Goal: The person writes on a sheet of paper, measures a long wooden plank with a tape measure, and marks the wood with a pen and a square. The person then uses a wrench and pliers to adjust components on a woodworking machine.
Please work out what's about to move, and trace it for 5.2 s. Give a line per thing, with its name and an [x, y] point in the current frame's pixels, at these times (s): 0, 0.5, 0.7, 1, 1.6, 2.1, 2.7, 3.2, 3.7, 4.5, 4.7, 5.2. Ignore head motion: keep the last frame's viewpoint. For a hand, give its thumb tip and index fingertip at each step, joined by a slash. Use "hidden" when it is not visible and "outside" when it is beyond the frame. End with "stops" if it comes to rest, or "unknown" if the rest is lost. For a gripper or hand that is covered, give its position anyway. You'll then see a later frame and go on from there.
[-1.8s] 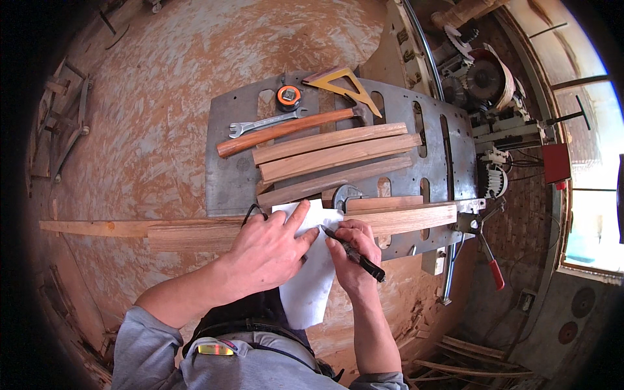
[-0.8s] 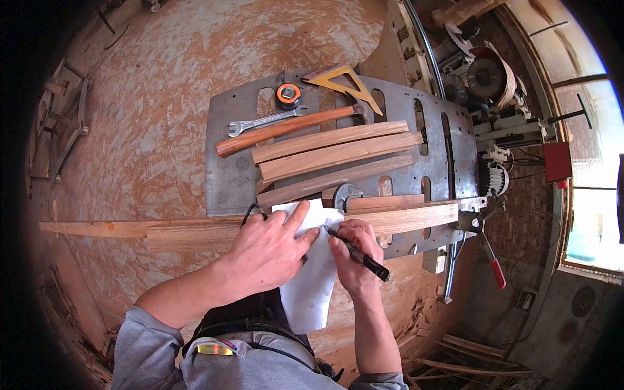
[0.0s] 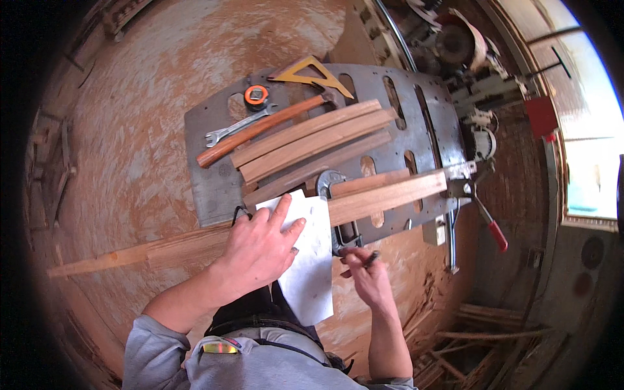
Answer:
white sheet of paper: [307, 258] [292, 265] [313, 286] [372, 349] outside outside outside outside outside hidden hidden hidden
black marker pen: [370, 260] [319, 277] [332, 297] [372, 362] outside outside outside outside hidden hidden hidden [377, 366]
yellow tape measure: hidden [288, 256] [293, 305] [312, 359] [359, 374] [368, 368] outside outside outside outside outside [278, 389]
left hand: [289, 254]/[300, 224] [278, 243]/[291, 216] [271, 257]/[285, 226] [327, 313]/[319, 302] [365, 358]/[357, 353] [370, 355]/[366, 350] outside outside outside [296, 375]/[291, 377] [294, 377]/[294, 377] [260, 364]/[271, 365]
right hand: [349, 254]/[343, 253] [306, 283]/[305, 278] [330, 309]/[330, 302] [367, 364]/[365, 360] outside outside outside outside outside outside outside [373, 365]/[369, 367]

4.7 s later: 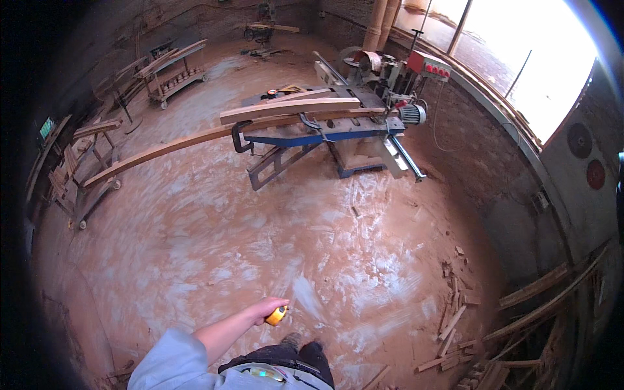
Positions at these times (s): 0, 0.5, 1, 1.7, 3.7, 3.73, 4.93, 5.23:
black marker pen: hidden [396, 317] [389, 242] [367, 188] [363, 125] [364, 125] hidden hidden
yellow tape measure: [276, 315] [251, 253] [243, 150] [246, 104] [247, 98] stops
long wooden plank with black writing: [290, 106] [290, 106] [290, 106] [290, 106] [289, 106] [289, 107] [194, 103] [182, 105]
left hand: [284, 302]/[284, 310] [245, 234]/[256, 243] [237, 138]/[245, 142] [250, 108]/[243, 102] [291, 125]/[288, 115] [291, 124]/[288, 114] [216, 126]/[213, 118] [200, 124]/[197, 116]
right hand: outside/[384, 389] [390, 315]/[387, 321] [382, 241]/[381, 246] [360, 186]/[360, 194] [362, 111]/[360, 115] [363, 110]/[361, 114] [309, 103]/[308, 104] [289, 97]/[289, 100]

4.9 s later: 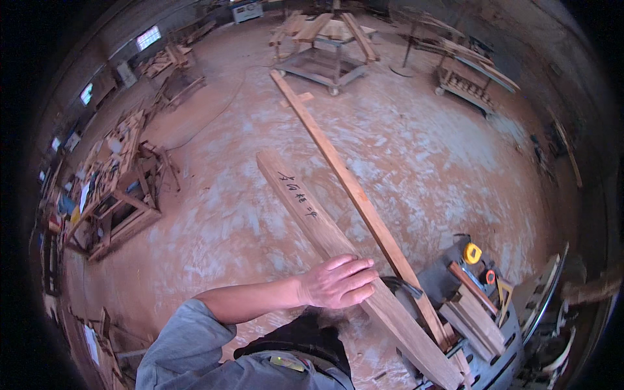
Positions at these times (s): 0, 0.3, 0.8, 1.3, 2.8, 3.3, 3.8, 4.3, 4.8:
black marker pen: hidden hidden hidden hidden [305, 76] [288, 57] [310, 61] [344, 73] [383, 74]
long wooden plank with black writing: [353, 273] [335, 252] [320, 230] [218, 168] [227, 53] [274, 31] [307, 31] [344, 31] [385, 34]
left hand: [364, 292]/[372, 287] [354, 268]/[364, 256] [344, 249]/[362, 231] [256, 186]/[261, 173] [219, 84]/[220, 72] [268, 54]/[274, 47] [294, 37]/[305, 30] [329, 33]/[339, 29] [369, 36]/[378, 32]
right hand: [446, 388]/[455, 374] [461, 355]/[466, 341] [461, 309]/[453, 305] [436, 249]/[427, 251] [308, 70]/[307, 74] [288, 53]/[288, 59] [327, 57]/[325, 57] [358, 75]/[354, 70] [399, 76]/[394, 72]

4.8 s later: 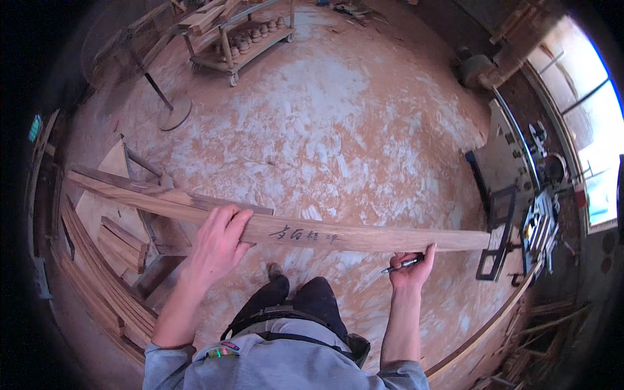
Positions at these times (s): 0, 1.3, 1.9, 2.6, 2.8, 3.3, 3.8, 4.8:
black marker pen: [405, 263] [372, 77] [325, 21] [329, 26] [330, 27] [333, 31] [314, 47] [270, 132]
long wooden plank with black writing: [351, 239] [344, 54] outside outside outside outside outside hidden
left hand: [245, 245]/[247, 214] [311, 90]/[301, 82] [287, 37]/[274, 41] [217, 4]/[211, 6] [214, 6]/[208, 7] [212, 8]/[208, 7] [260, 20]/[257, 22] [366, 82]/[364, 84]
right hand: [434, 245]/[416, 246] [377, 61]/[369, 67] [326, 13]/[319, 17] [344, 31]/[344, 36] [341, 35]/[341, 40] [330, 31]/[328, 35] [313, 46]/[311, 49] [276, 129]/[274, 128]

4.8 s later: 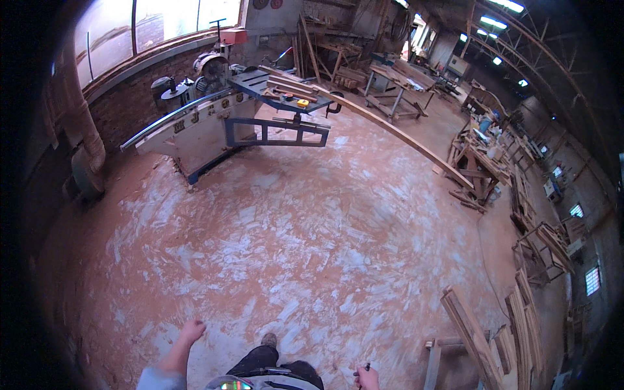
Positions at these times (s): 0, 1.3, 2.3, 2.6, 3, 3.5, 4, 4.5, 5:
black marker pen: [367, 369] [407, 275] [470, 271] [485, 264] [495, 212] [466, 174] [438, 144] [404, 122] [368, 102]
left hand: [207, 327]/[205, 328] [283, 220]/[280, 221] [451, 166]/[449, 166] [453, 176]/[450, 176] [452, 183]/[448, 183] [448, 173]/[444, 174] [429, 155]/[424, 157] [386, 120]/[380, 122] [344, 101]/[339, 103]
right hand: [360, 367]/[356, 371] [403, 266]/[398, 274] [467, 266]/[464, 271] [482, 260]/[481, 264] [491, 210]/[491, 214] [469, 189]/[469, 192] [436, 145]/[437, 148] [411, 139]/[413, 142] [364, 103]/[366, 104]

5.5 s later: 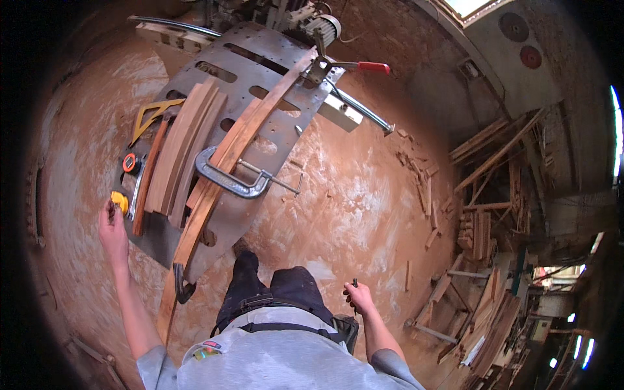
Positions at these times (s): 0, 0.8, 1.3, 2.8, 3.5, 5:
black marker pen: [355, 292] [395, 255] [406, 243] [350, 131] [295, 101] [320, 93]
short wooden slat: [182, 146] [182, 146] [182, 146] [182, 146] [183, 148] [264, 170]
left hand: [118, 210]/[113, 199] [326, 119]/[328, 111] [366, 103]/[368, 97] [199, 193]/[185, 189] [186, 157]/[171, 153] [132, 202]/[115, 203]
right hand: [347, 285]/[346, 289] [390, 249]/[388, 253] [402, 237]/[400, 240] [342, 134]/[343, 136] [287, 107]/[287, 108] [310, 99]/[310, 101]

